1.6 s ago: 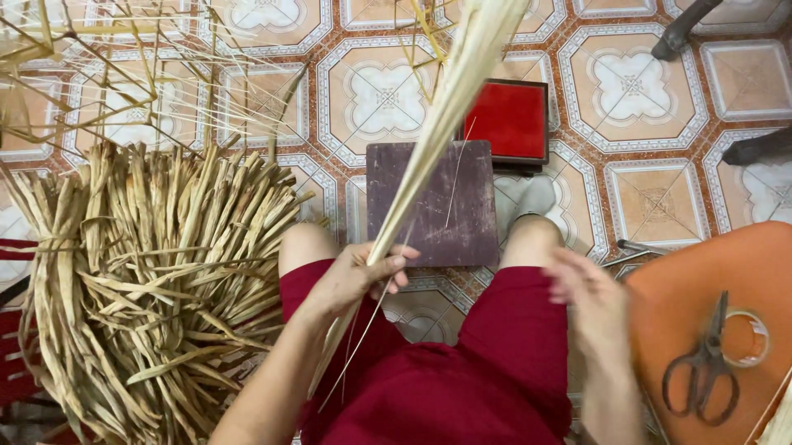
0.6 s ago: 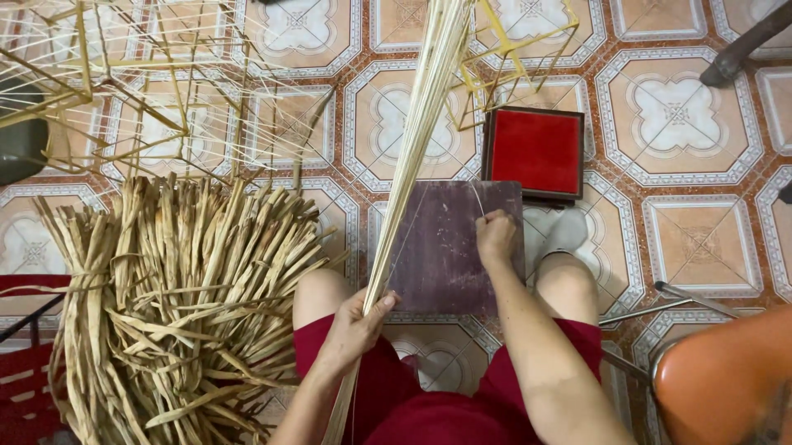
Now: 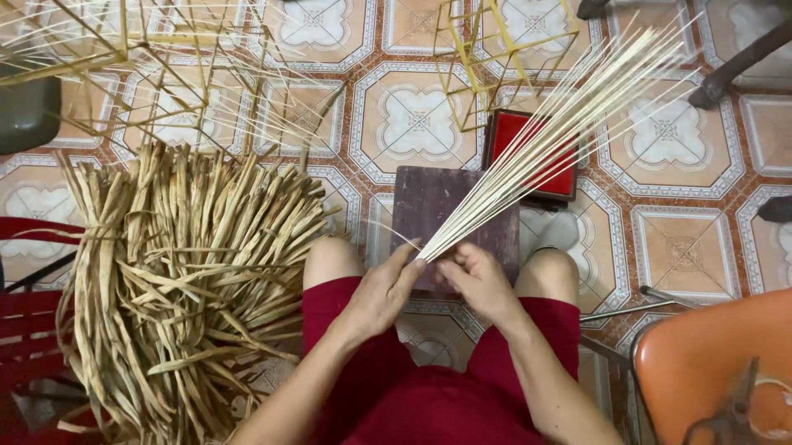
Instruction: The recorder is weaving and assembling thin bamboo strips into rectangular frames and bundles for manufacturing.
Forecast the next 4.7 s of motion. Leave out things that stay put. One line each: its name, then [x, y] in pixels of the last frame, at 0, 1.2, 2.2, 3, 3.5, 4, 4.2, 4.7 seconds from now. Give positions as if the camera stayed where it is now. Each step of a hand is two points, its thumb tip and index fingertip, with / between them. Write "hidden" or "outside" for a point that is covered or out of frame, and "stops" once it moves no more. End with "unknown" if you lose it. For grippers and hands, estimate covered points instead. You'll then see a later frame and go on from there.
long bundle of thin bamboo strips: [476, 208] [455, 170] [449, 174] [462, 185] [460, 191] [455, 175] [450, 170] [409, 150]
thin bamboo tying strand: [402, 237] hidden [412, 274] [421, 278] [421, 276] [420, 279] [412, 282] hidden
left hand: [421, 258]/[418, 242] [441, 237]/[440, 240] [428, 250]/[429, 241] [437, 255]/[438, 241] [436, 266]/[439, 237] [438, 264]/[435, 224] [434, 256]/[431, 228] [404, 226]/[407, 232]
right hand: [443, 265]/[436, 261] [449, 255]/[446, 259] [444, 248]/[444, 258] [461, 235]/[454, 242] [457, 228]/[446, 237] [447, 229]/[441, 249] [437, 239]/[431, 253] [480, 129]/[478, 125]

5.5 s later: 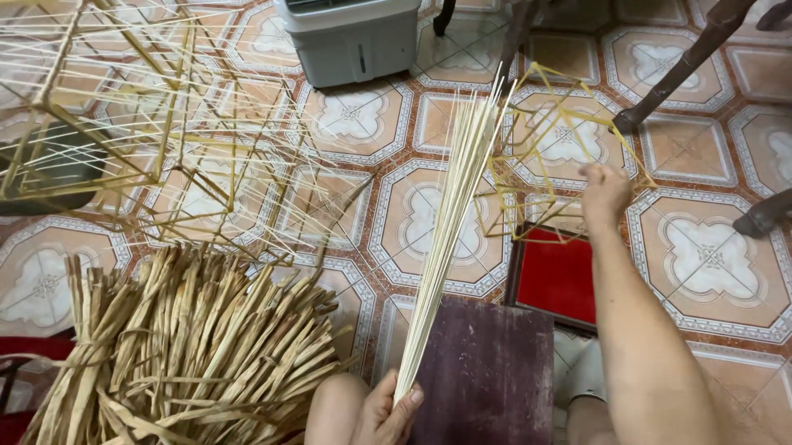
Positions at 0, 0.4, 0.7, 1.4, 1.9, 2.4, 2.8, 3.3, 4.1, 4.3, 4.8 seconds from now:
long bundle of thin bamboo strips: [433, 278] [397, 273] [213, 435] outside hidden hidden hidden hidden hidden hidden hidden
yellow rectangular wire frame: [572, 142] [565, 224] [476, 336] [546, 357] [502, 383] [492, 387] [497, 404] [537, 395] [502, 405] [507, 403] [517, 404]
dark purple square stool: [483, 371] [483, 371] [483, 371] [483, 371] [483, 371] [483, 371] [483, 371] [479, 366] [481, 409] [476, 380] [463, 388]
left hand: [419, 395]/[417, 399] [394, 420]/[400, 416] outside outside unknown
right hand: [594, 174]/[585, 176] [694, 234]/[675, 242] [592, 275]/[583, 289] [642, 382]/[655, 358] [601, 387]/[610, 354] [593, 389]/[600, 358] [606, 418]/[611, 386] [655, 425]/[661, 394] [613, 431]/[621, 401] [619, 432]/[625, 403] [630, 435]/[638, 408]

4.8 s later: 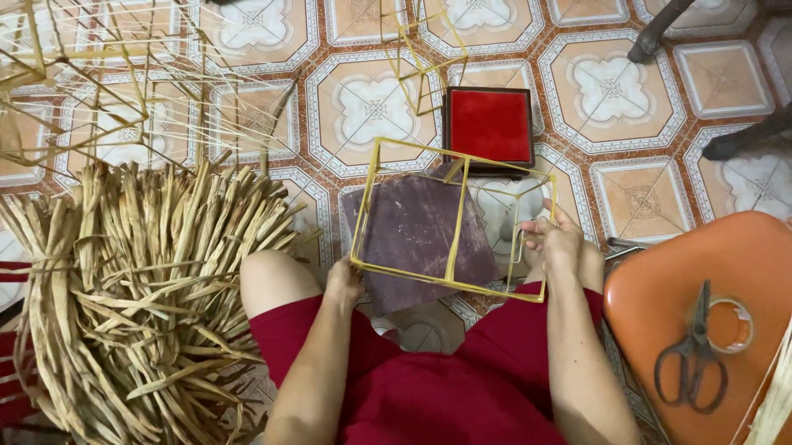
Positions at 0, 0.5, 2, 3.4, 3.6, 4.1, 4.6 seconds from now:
yellow rectangular wire frame: [454, 222] [444, 234] [433, 237] [446, 233] stops
dark purple square stool: [417, 241] [421, 260] [437, 261] stops
shorter bundle of pale bamboo strips: [776, 398] [776, 398] outside [754, 290] [664, 249] [606, 213] [564, 210]
knotted bamboo tie loop: hidden hidden hidden hidden [583, 294] [549, 289] [532, 294]
single pale bamboo strip: hidden hidden hidden hidden hidden [679, 187] [565, 248]
left hand: [351, 250]/[363, 249] [353, 291]/[372, 285] [442, 279]/[423, 253] [486, 278]/[483, 246] [576, 295]/[562, 255] [522, 245]/[528, 233] [471, 134]/[484, 140]
right hand: [541, 218]/[546, 199] [531, 214]/[532, 194] [751, 373]/[771, 389] [706, 292]/[704, 278] [620, 250]/[619, 236] [559, 223]/[555, 213] [529, 231]/[521, 215]

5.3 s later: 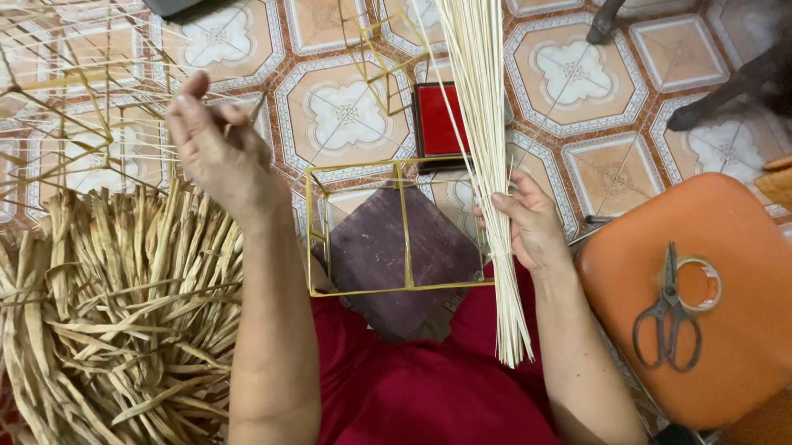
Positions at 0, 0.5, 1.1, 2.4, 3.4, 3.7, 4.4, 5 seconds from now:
shorter bundle of pale bamboo strips: [489, 173] [436, 177] [413, 181] [415, 181] [332, 139] [337, 143] [398, 156] [402, 155]
knotted bamboo tie loop: [501, 257] [472, 274] [454, 276] [462, 306] [566, 300] [551, 294] hidden hidden
left hand: [183, 101]/[206, 81] [424, 172]/[427, 169] [416, 148]/[428, 169] [413, 157]/[432, 177] [298, 99]/[328, 116] [308, 98]/[335, 115] [377, 108]/[400, 125] [398, 117]/[409, 131]
right hand: [494, 192]/[493, 168] [456, 214]/[454, 189] [439, 257]/[439, 269] [458, 291]/[452, 301] [571, 309]/[557, 324] [558, 303]/[539, 305] [444, 254]/[438, 254] [457, 260]/[445, 252]

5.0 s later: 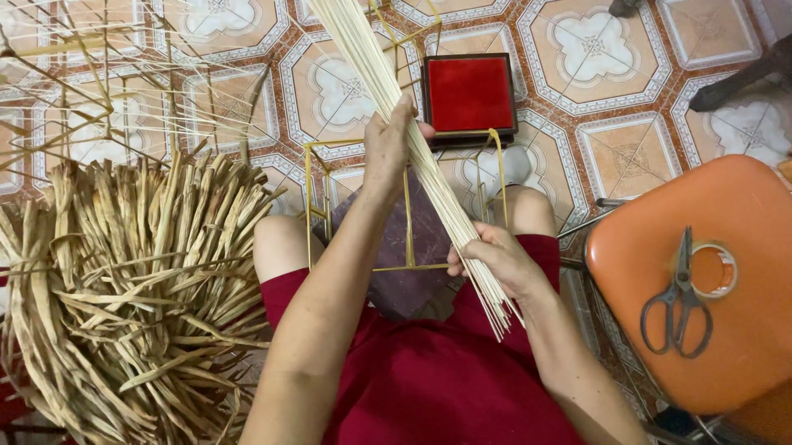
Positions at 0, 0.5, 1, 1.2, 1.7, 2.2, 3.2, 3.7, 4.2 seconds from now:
shorter bundle of pale bamboo strips: [408, 138] [398, 137] [381, 133] [370, 126] [317, 123] [313, 97] [465, 73] [463, 113] [365, 98]
left hand: [405, 98]/[415, 113] [387, 90]/[400, 108] [358, 85]/[372, 103] [349, 82]/[364, 102] [268, 53]/[293, 77] [219, 4]/[255, 32] unknown
right hand: [462, 247]/[450, 239] [466, 254]/[454, 250] [475, 254]/[471, 252] [475, 261]/[475, 264] [509, 289]/[500, 283] [555, 283]/[558, 262] [440, 158]/[436, 125] [430, 220]/[445, 181] [466, 233]/[463, 219]

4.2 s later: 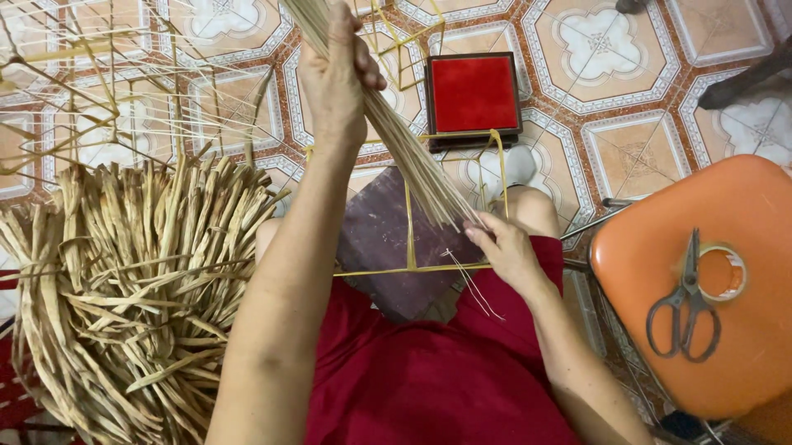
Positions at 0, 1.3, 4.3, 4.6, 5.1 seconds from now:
shorter bundle of pale bamboo strips: [369, 99] [723, 176] hidden hidden [696, 255]
left hand: [342, 16]/[363, 37] [512, 170]/[511, 131] [201, 211]/[198, 212] [169, 229]/[162, 229] [335, 154]/[350, 162]
right hand: [470, 234]/[468, 220] [615, 224]/[614, 225] [608, 220]/[609, 212] [561, 226]/[557, 218] [454, 167]/[448, 141]

